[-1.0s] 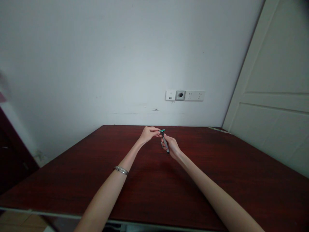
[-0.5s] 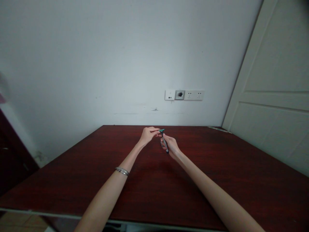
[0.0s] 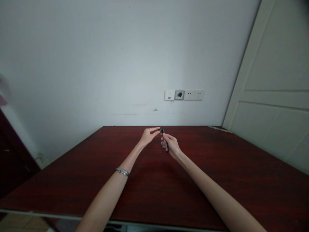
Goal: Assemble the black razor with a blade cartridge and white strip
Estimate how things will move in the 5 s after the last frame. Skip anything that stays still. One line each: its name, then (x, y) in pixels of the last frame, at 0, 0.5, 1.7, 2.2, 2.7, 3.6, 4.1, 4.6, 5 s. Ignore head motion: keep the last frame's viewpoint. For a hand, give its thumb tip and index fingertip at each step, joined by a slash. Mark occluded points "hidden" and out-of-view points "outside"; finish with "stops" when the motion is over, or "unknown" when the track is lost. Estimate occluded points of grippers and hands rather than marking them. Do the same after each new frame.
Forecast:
green and black blade cartridge: (161, 130) (159, 129) (133, 176) (133, 176) (133, 176) hidden hidden hidden hidden
left hand: (160, 132)/(161, 128) (155, 131)/(159, 127) (147, 130)/(149, 131) (140, 164)/(144, 155) (129, 185)/(136, 170) (151, 145)/(153, 142) (158, 145)/(159, 142) (166, 145)/(165, 143) (163, 146)/(163, 145)
right hand: (163, 134)/(161, 135) (162, 135)/(162, 137) (164, 136)/(166, 137) (167, 132)/(170, 134) (167, 133)/(169, 135) (166, 133)/(168, 135) (164, 136)/(164, 135) (161, 138)/(161, 137) (175, 143)/(177, 143)

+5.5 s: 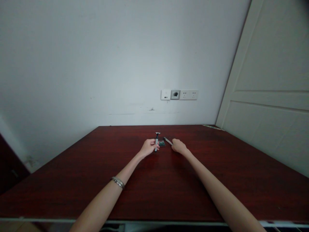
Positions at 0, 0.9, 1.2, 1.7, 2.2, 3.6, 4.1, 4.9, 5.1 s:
black and silver razor handle: (156, 142) (156, 139) (154, 139) (153, 138) (154, 138) (154, 139) (154, 139) (154, 137) (152, 136)
white toothbrush: (170, 143) (163, 127) (166, 130) (169, 130) (170, 131) (161, 135) (161, 136) stops
left hand: (159, 145)/(159, 145) (157, 143)/(158, 144) (156, 142)/(156, 143) (156, 141)/(155, 141) (156, 142)/(156, 142) (157, 142)/(156, 143) (157, 142)/(157, 143) (156, 140)/(156, 140) (156, 139)/(156, 140)
right hand: (173, 146)/(172, 144) (178, 133)/(170, 126) (181, 134)/(172, 128) (182, 134)/(174, 127) (181, 135)/(173, 129) (163, 138)/(162, 145) (163, 138)/(162, 146) (160, 141)/(159, 149) (160, 140)/(158, 147)

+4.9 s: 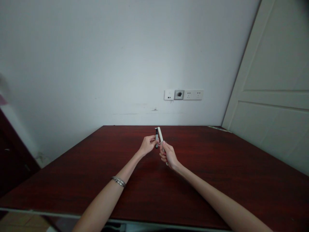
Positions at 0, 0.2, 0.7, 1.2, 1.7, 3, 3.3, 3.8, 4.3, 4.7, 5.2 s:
right hand: (163, 143)/(161, 150) (162, 141)/(161, 148) (166, 138)/(164, 146) (165, 138)/(165, 147) (167, 138)/(166, 147) (164, 143)/(164, 152) (166, 142)/(166, 151) (165, 145)/(165, 153) (165, 143)/(165, 152) (165, 144)/(165, 153) (167, 140)/(166, 146)

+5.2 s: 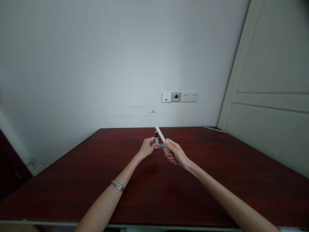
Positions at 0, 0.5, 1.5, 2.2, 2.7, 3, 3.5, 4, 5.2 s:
white toothbrush: (165, 142) (167, 135) (166, 137) (166, 140) (167, 140) (170, 141) (166, 149) (166, 148) (173, 137)
right hand: (166, 142)/(165, 148) (172, 138)/(166, 131) (171, 142)/(163, 134) (172, 143)/(164, 136) (172, 143)/(165, 137) (174, 144)/(168, 137) (171, 150)/(164, 144) (171, 149)/(164, 144) (176, 140)/(170, 134)

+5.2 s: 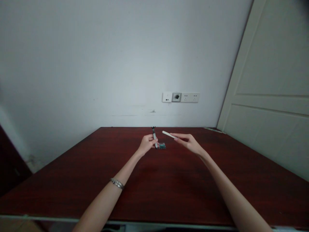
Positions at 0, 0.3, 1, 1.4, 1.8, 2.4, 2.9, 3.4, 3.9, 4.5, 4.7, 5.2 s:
white toothbrush: (173, 137) (167, 130) (164, 129) (165, 129) (163, 130) (163, 129) (166, 128) (160, 130) (163, 127) (164, 131) (167, 130) (164, 131)
right hand: (176, 139)/(170, 133) (170, 132)/(165, 128) (166, 131)/(162, 129) (166, 130)/(162, 127) (164, 131)/(161, 128) (165, 129)/(162, 127) (168, 128)/(164, 126) (163, 131)/(159, 129) (166, 128)/(162, 126) (168, 132)/(163, 130) stops

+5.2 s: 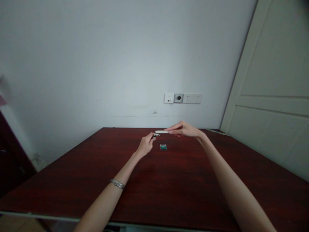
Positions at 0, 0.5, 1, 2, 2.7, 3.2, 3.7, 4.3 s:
white toothbrush: (166, 132) (171, 125) (168, 129) (167, 142) (164, 145) (162, 148) (162, 143) (170, 133)
left hand: (155, 139)/(157, 137) (159, 140)/(158, 139) (163, 141)/(162, 141) (163, 143)/(161, 140) (162, 144)/(161, 141) (160, 142)/(160, 140) (160, 143)/(161, 139) (156, 141)/(157, 137)
right hand: (171, 134)/(165, 131) (174, 127)/(170, 124) (170, 130)/(166, 127) (166, 138)/(165, 144) (164, 142)/(163, 148) (162, 142)/(161, 148) (161, 141)/(160, 147) (171, 133)/(166, 133)

